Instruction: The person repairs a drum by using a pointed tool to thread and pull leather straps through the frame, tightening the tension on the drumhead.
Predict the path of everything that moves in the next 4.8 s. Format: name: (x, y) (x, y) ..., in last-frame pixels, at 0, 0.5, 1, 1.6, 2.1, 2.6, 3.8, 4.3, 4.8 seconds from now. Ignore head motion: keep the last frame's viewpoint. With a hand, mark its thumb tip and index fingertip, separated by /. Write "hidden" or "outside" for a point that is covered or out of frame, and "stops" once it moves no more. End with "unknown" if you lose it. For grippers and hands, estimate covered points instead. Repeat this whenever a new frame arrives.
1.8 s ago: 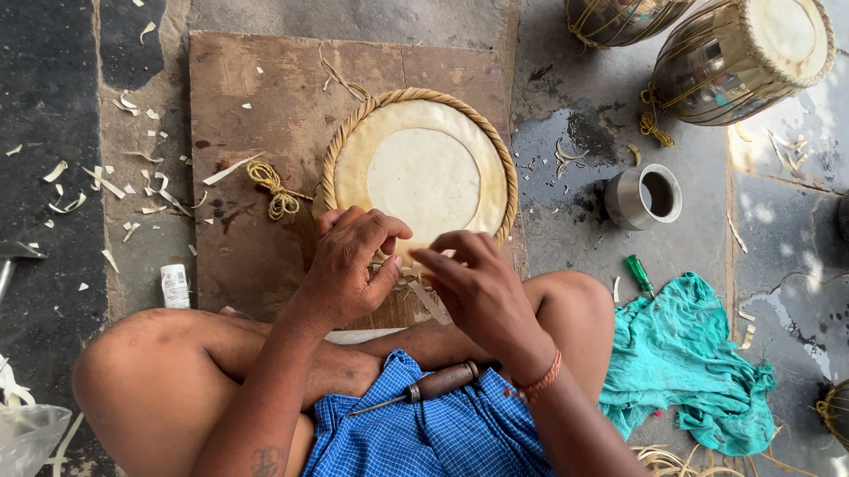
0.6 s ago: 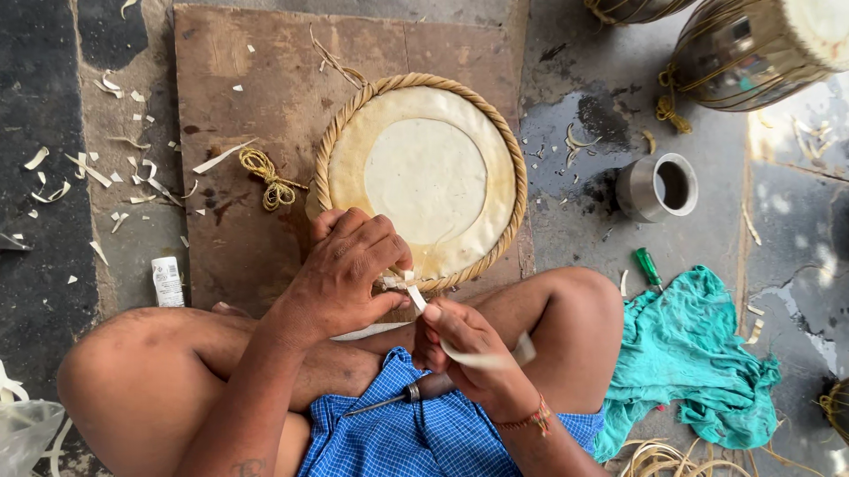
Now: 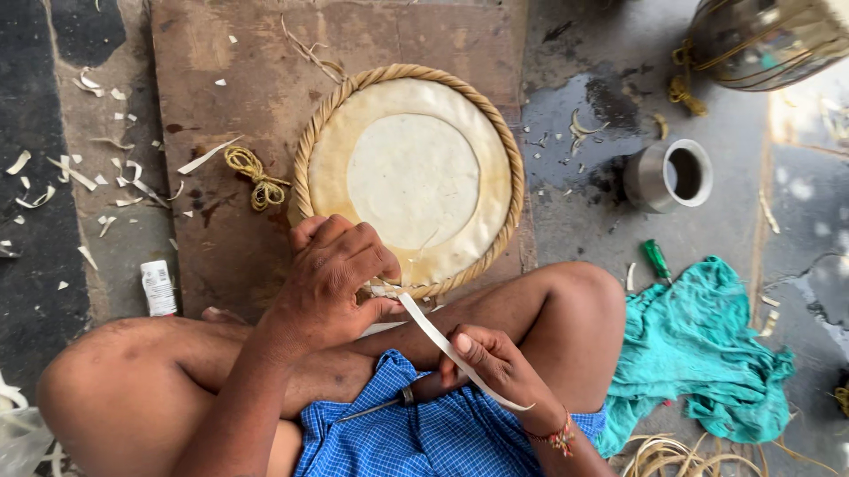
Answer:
metal drum with cream head and braided rim: (409, 179) (411, 210) (405, 190) (416, 176) (419, 172) (413, 181) (404, 167) (397, 170) (407, 179)
awl with dark wooden handle: (417, 392) (437, 422) (540, 318) (480, 233) (457, 237) (526, 335) (503, 376) (469, 357) (450, 358)
white leather strap: (448, 348) (429, 352) (414, 320) (420, 301) (424, 299) (428, 305) (433, 295) (427, 294) (420, 327)
left hand: (406, 310)/(393, 276) (388, 290)/(396, 269) (409, 308)/(406, 291) (426, 304)/(413, 285) (429, 305)/(417, 281) (432, 308)/(422, 285) (437, 291)/(433, 275) (434, 288)/(428, 274) (433, 258)/(441, 236)
right hand: (457, 340)/(448, 366) (470, 445)/(461, 400) (654, 269)/(653, 212) (594, 208)/(589, 174) (516, 221)/(546, 198) (540, 367)/(514, 315) (488, 410)/(500, 359) (475, 365)/(471, 322) (456, 363)/(451, 320)

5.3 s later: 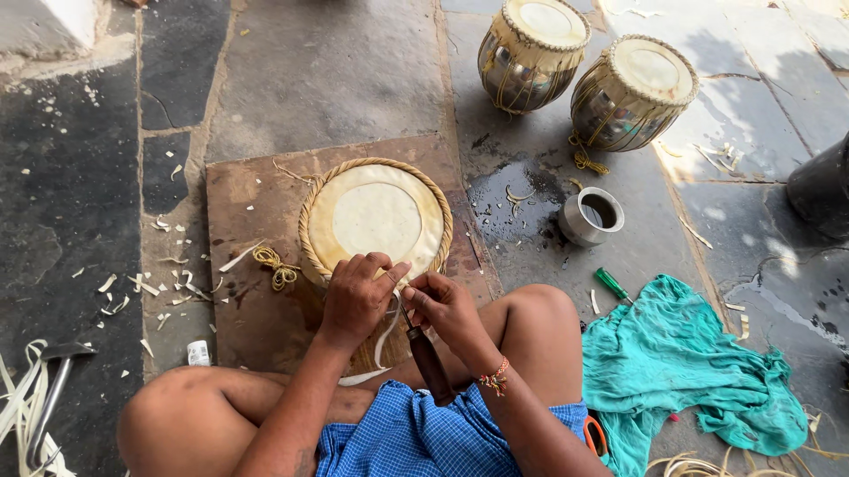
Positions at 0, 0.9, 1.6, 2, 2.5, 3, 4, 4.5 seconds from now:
awl with dark wooden handle: (422, 351) (421, 348) (414, 341) (410, 345) (410, 343) (411, 348) (410, 345) (437, 372)
white leather strap: (387, 331) (390, 327) (389, 323) (388, 322) (387, 319) (386, 324) (381, 317) (394, 349)
left hand: (391, 283)/(406, 264) (387, 280)/(383, 273) (374, 272)/(368, 272) (370, 272)/(364, 271) (369, 271)/(362, 275) (378, 274)/(370, 274) (380, 297)/(380, 270) (381, 305)/(386, 293)
right hand: (405, 291)/(406, 297) (422, 261)/(427, 256) (412, 362)/(424, 310) (404, 358)/(401, 328) (402, 361)/(400, 328) (409, 342)/(415, 309) (392, 270)/(396, 262) (433, 379)/(433, 356)

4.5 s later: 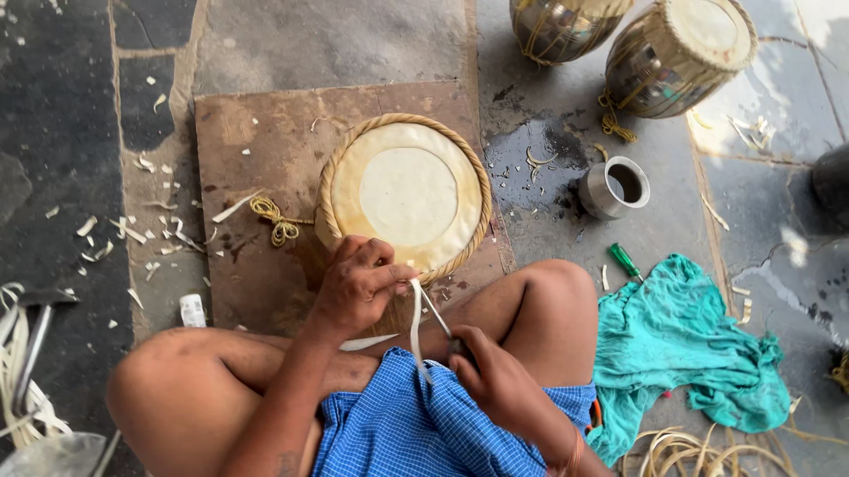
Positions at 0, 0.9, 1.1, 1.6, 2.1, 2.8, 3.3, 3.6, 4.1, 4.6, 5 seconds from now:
metal drum with cream head and braided rim: (405, 199) (406, 183) (407, 180) (406, 177) (398, 180) (389, 188) (387, 173) (385, 169) (388, 175) (389, 181) (391, 173)
awl with dark wooden handle: (458, 348) (446, 362) (446, 362) (446, 362) (438, 373) (473, 294) (463, 230) (458, 220) (455, 225) (452, 234) (420, 204)
white leather strap: (417, 323) (406, 296) (411, 274) (429, 288) (424, 275) (388, 129) (392, 126) (389, 124) (405, 109) (403, 117) (418, 145)
left hand: (405, 276)/(412, 264) (402, 284)/(407, 250) (402, 282)/(406, 251) (406, 283)/(405, 254) (413, 272)/(416, 255) (404, 154)/(386, 166) (426, 179)/(396, 150) (431, 179)/(395, 149) (430, 180)/(394, 157) (428, 178)/(391, 161) (436, 180)/(409, 168)
right hand: (456, 357)/(455, 332) (461, 289)/(473, 267) (424, 282)/(437, 279) (451, 299)/(456, 317) (449, 380)/(448, 353) (475, 314)/(477, 279) (467, 258)/(472, 216) (462, 254)/(466, 208) (453, 254)/(462, 208) (456, 252)/(459, 216) (423, 224)/(442, 177)

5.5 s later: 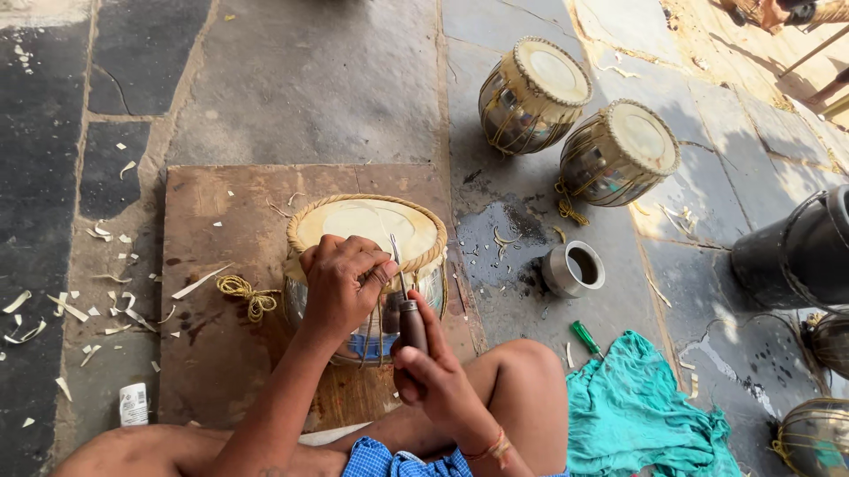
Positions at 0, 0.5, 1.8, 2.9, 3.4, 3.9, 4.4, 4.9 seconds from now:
metal drum with cream head and braided rim: (367, 265) (386, 304) (395, 303) (397, 296) (398, 295) (380, 280) (366, 289) (380, 277)
awl with dark wooden handle: (410, 322) (419, 423) (419, 423) (419, 423) (419, 423) (416, 379) outside outside
white leather strap: (397, 258) (430, 377) (408, 363) (404, 342) (413, 347) (413, 291) (364, 213) (423, 310)
left hand: (395, 263)/(389, 260) (408, 342)/(408, 337) (428, 385)/(420, 374) (424, 366)/(406, 364) (435, 367)/(418, 365) (429, 292)/(420, 276) (366, 218)/(361, 209) (407, 331)/(408, 309)
right hand: (401, 354)/(407, 290) (444, 377)/(430, 358) (439, 392)/(432, 353) (443, 377)/(456, 342) (440, 361)/(449, 355) (403, 370)/(404, 339) outside/(375, 444) (432, 430)/(421, 410)

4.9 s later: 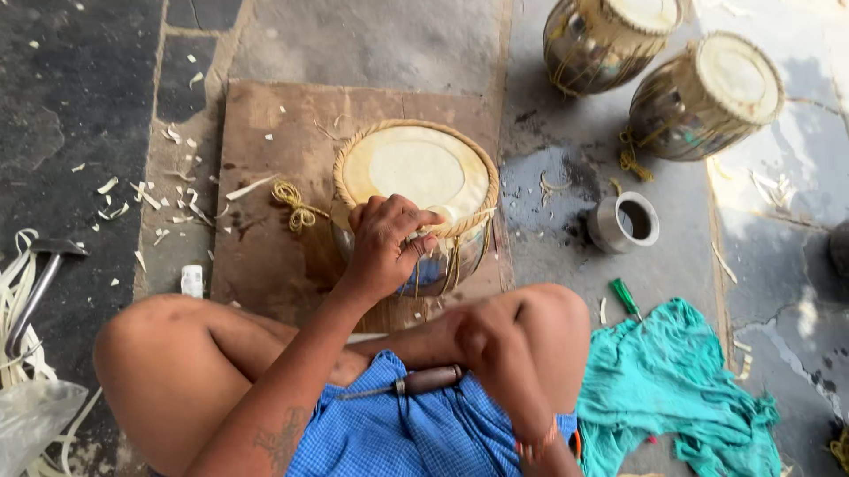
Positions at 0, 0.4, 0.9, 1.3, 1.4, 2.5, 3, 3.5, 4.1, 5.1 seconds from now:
metal drum with cream head and braided rim: (415, 196) (419, 192) (404, 194) (406, 177) (410, 180) (405, 217) (406, 201) (401, 201) (402, 199) (414, 237)
awl with dark wooden handle: (418, 383) (418, 383) (418, 383) (418, 383) (418, 383) (501, 318) (480, 280) (472, 271) (457, 269) (452, 352)
white leather strap: (451, 229) (445, 253) (442, 226) (436, 236) (438, 241) (447, 244) (438, 166) (438, 166) (438, 166) (459, 297)
left hand: (435, 248)/(438, 228) (442, 245)/(442, 235) (427, 238)/(422, 212) (423, 218)/(421, 203) (424, 215)/(421, 201) (436, 190)/(420, 199) (448, 219)/(423, 188) (455, 212)/(417, 186) (444, 199)/(416, 191) (448, 293)/(459, 281)
right hand: (451, 340)/(443, 321) (449, 293)/(460, 288) (434, 244)/(452, 255) (441, 263)/(454, 265) (441, 261)/(455, 261) (504, 336)/(495, 306) (475, 301)/(487, 260) (464, 283)/(477, 242) (453, 272)/(459, 237) (474, 307)/(462, 304)

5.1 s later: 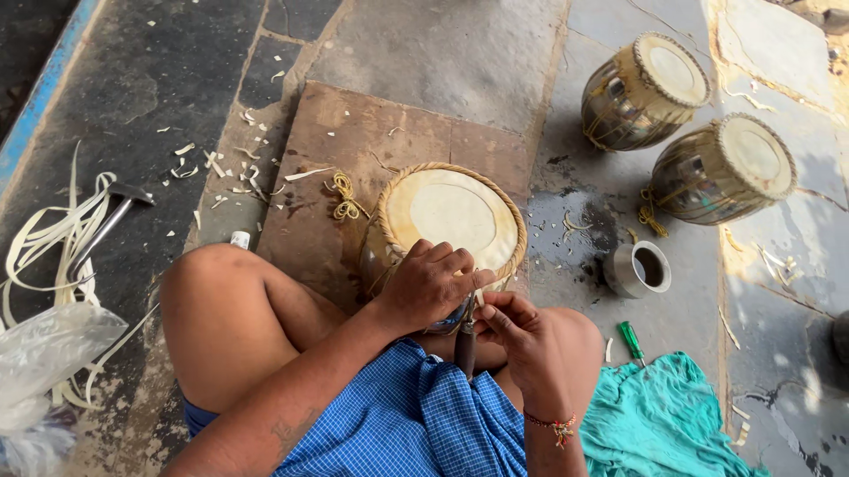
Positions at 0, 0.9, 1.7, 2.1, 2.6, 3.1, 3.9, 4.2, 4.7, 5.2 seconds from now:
metal drum with cream head and braided rim: (446, 232) (450, 237) (448, 233) (441, 229) (444, 228) (445, 235) (429, 224) (448, 221) (454, 216) (442, 204)
awl with dark wooden handle: (466, 343) (466, 343) (466, 343) (466, 343) (466, 343) (466, 343) (445, 398) (443, 353) (443, 353) (440, 369)
white leather strap: (479, 293) (476, 294) (480, 280) (478, 285) (470, 275) (472, 282) (480, 224) (481, 284) (470, 288) (477, 225)
left hand: (468, 288)/(481, 279) (477, 292)/(469, 286) (473, 277)/(463, 274) (476, 287)/(472, 262) (472, 293)/(471, 259) (475, 294)/(463, 263) (463, 189)/(458, 180) (464, 275)/(462, 250) (464, 288)/(465, 269) (462, 190)/(446, 188)
right hand: (490, 305)/(479, 302) (479, 287)/(487, 289) (480, 287)/(484, 279) (493, 284)/(496, 281) (473, 279)/(476, 266) (489, 278)/(492, 276) (438, 413)/(436, 361) (463, 347)/(463, 322) (472, 313)/(481, 312) (445, 382)/(450, 355)

